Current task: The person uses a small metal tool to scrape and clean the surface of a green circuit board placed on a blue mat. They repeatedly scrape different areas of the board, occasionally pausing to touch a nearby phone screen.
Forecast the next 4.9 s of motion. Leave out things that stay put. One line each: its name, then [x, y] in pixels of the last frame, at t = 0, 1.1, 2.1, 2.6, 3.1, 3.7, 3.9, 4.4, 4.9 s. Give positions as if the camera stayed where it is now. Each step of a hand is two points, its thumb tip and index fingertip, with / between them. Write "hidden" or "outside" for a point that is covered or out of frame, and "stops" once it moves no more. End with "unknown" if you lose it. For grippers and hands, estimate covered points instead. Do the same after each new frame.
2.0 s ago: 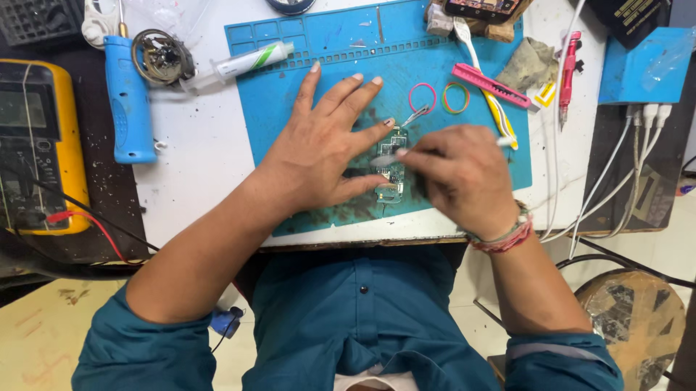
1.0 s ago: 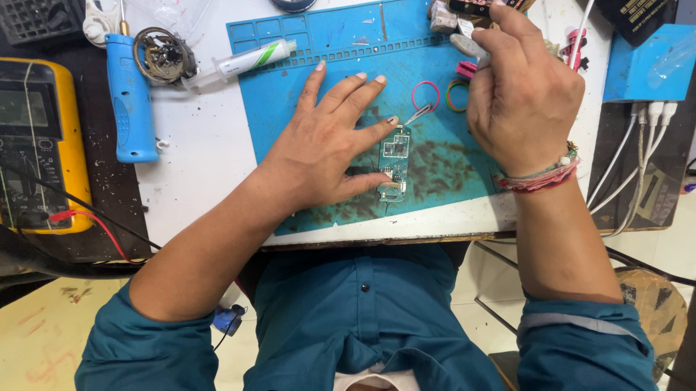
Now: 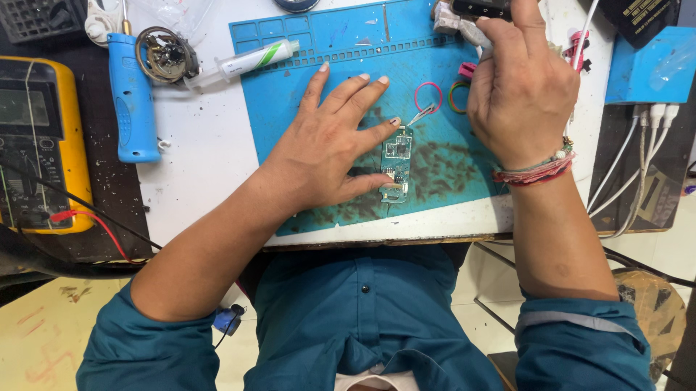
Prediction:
metal scraper with white handle: [478, 38] [518, 21] [444, 257] [592, 362] [559, 232] [517, 63] [509, 22] [519, 33] [477, 69]
left hand: [392, 184]/[392, 123] [391, 185]/[393, 122] [374, 178]/[392, 172] [514, 305]/[561, 289] [198, 185]/[212, 193] [217, 323]/[201, 295] [247, 299]/[238, 287] [255, 301]/[234, 265] [266, 303]/[231, 271]
right hand: [498, 59]/[487, 35] [532, 50]/[519, 16] [461, 248]/[433, 228] [595, 360]/[555, 339] unknown

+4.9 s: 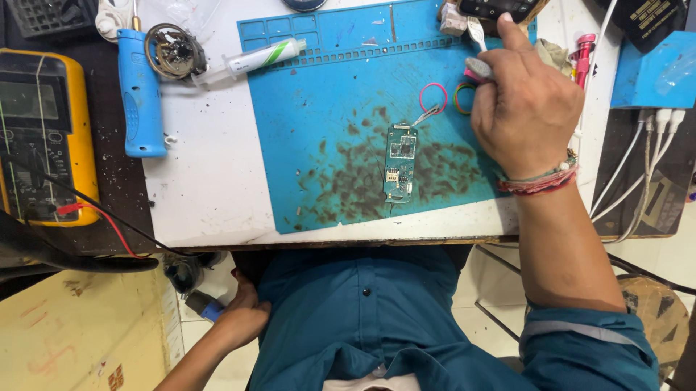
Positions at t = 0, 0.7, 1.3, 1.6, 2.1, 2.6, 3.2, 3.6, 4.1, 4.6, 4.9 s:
metal scraper with white handle: [485, 72] [517, 29] [445, 125] [416, 193] [445, 143] [465, 150] [467, 154] [472, 145] [512, 113] [506, 34] [503, 27]
left hand: [268, 302]/[234, 269] [389, 233]/[390, 198] [400, 205]/[393, 126] [390, 199]/[395, 165] [411, 199]/[390, 150] [382, 191]/[386, 161] stops
right hand: [495, 78]/[486, 63] [527, 42]/[512, 21] [451, 139]/[442, 99] [414, 199]/[405, 175] [448, 148]/[448, 134] [434, 158]/[423, 146] [443, 155]/[431, 147] [444, 158]/[427, 147] [478, 105]/[471, 99] [519, 53]/[505, 23] [517, 49]/[505, 18]

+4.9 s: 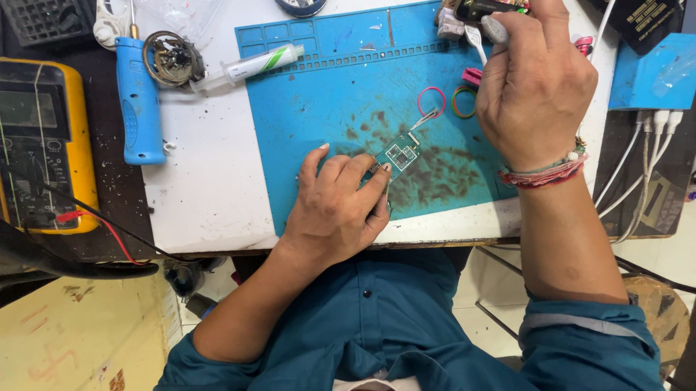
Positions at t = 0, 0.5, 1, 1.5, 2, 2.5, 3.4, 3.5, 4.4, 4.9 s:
metal scraper with white handle: [500, 34] [486, 43] [451, 118] [411, 195] [423, 178] [458, 178] [531, 70] [441, 132] [487, 90] [514, 23]
left hand: [382, 196]/[385, 170] [382, 196]/[385, 169] [383, 196]/[382, 162] [384, 198]/[383, 173] [387, 193]/[377, 161] [390, 195]/[382, 163] [385, 194]/[383, 157] [384, 193]/[379, 153] [387, 190]/[382, 162] [382, 189]/[384, 157]
right hand: [514, 55]/[502, 25] [501, 58]/[493, 35] [460, 125]/[446, 86] [418, 198]/[413, 179] [434, 179]/[427, 168] [439, 172]/[426, 161] [506, 78]/[492, 61] [450, 141]/[432, 123] [489, 100]/[483, 91] [526, 48]/[516, 38]

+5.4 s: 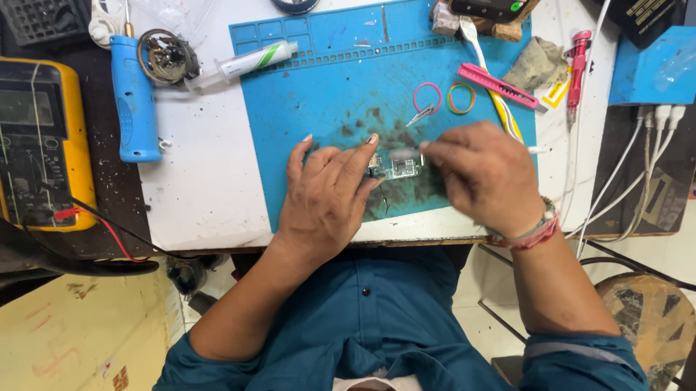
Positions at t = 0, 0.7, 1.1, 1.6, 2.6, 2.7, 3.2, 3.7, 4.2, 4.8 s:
metal scraper with white handle: [462, 152] [451, 133] [445, 123] [451, 150] [443, 155] [437, 170] [446, 166] [438, 170] [436, 174] hidden
left hand: [373, 184]/[372, 136] [372, 186]/[375, 141] [379, 190]/[371, 147] [382, 192]/[375, 170] stops
right hand: [444, 165]/[425, 152] [563, 21]/[552, 14] [463, 136]/[446, 120] [458, 155]/[447, 145] [447, 169]/[437, 159] [449, 170]/[441, 161] [456, 172]/[448, 165] [453, 176]/[442, 166] [464, 178]/[445, 163] [575, 10]/[567, 6]

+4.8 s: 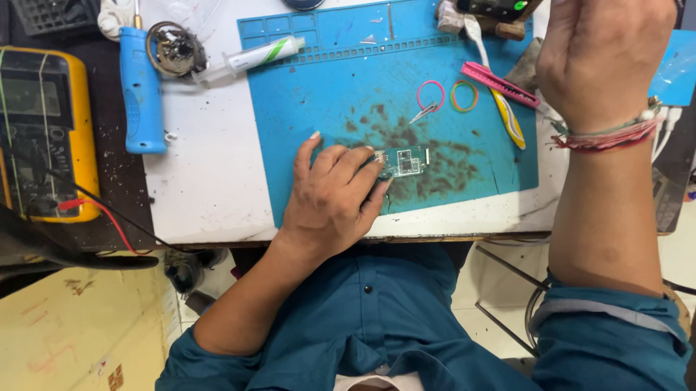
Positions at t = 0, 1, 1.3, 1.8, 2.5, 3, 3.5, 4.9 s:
metal scraper with white handle: hidden [446, 168] [444, 178] [430, 170] [480, 81] [447, 146] [418, 204] [427, 173]
left hand: [383, 186]/[379, 161] [385, 184]/[385, 167] [383, 184]/[385, 168] [390, 188]/[384, 164] [394, 192]/[384, 169] [397, 194]/[387, 163] [394, 207]/[395, 170] [398, 193]/[390, 176]
right hand: [577, 10]/[569, 5] [451, 180]/[449, 170] [446, 186]/[447, 176] [438, 191]/[433, 173] [483, 92]/[486, 70] [580, 12]/[574, 11] [426, 215]/[417, 186] [444, 199]/[433, 172]

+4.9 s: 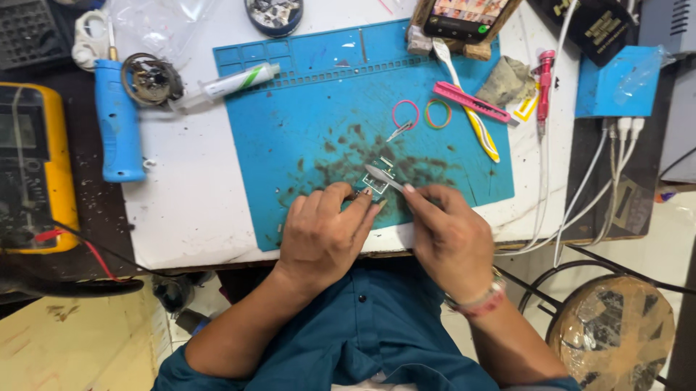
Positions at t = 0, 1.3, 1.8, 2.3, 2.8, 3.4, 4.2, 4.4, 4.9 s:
metal scraper with white handle: [403, 189] [465, 54] [460, 120] [422, 188] [417, 190] [410, 195] [417, 84] [419, 69] [435, 114]
left hand: [376, 210]/[368, 193] [375, 214]/[368, 194] [376, 217]/[352, 178] [371, 218]/[368, 196] [377, 213]/[372, 196] stops
right hand: [422, 213]/[409, 188] [484, 66]/[469, 46] [459, 131]/[459, 96] [426, 200]/[425, 186] [419, 204]/[417, 189] [410, 204]/[408, 191] [425, 96]/[426, 84] [426, 84]/[429, 74] [435, 119]/[436, 103]

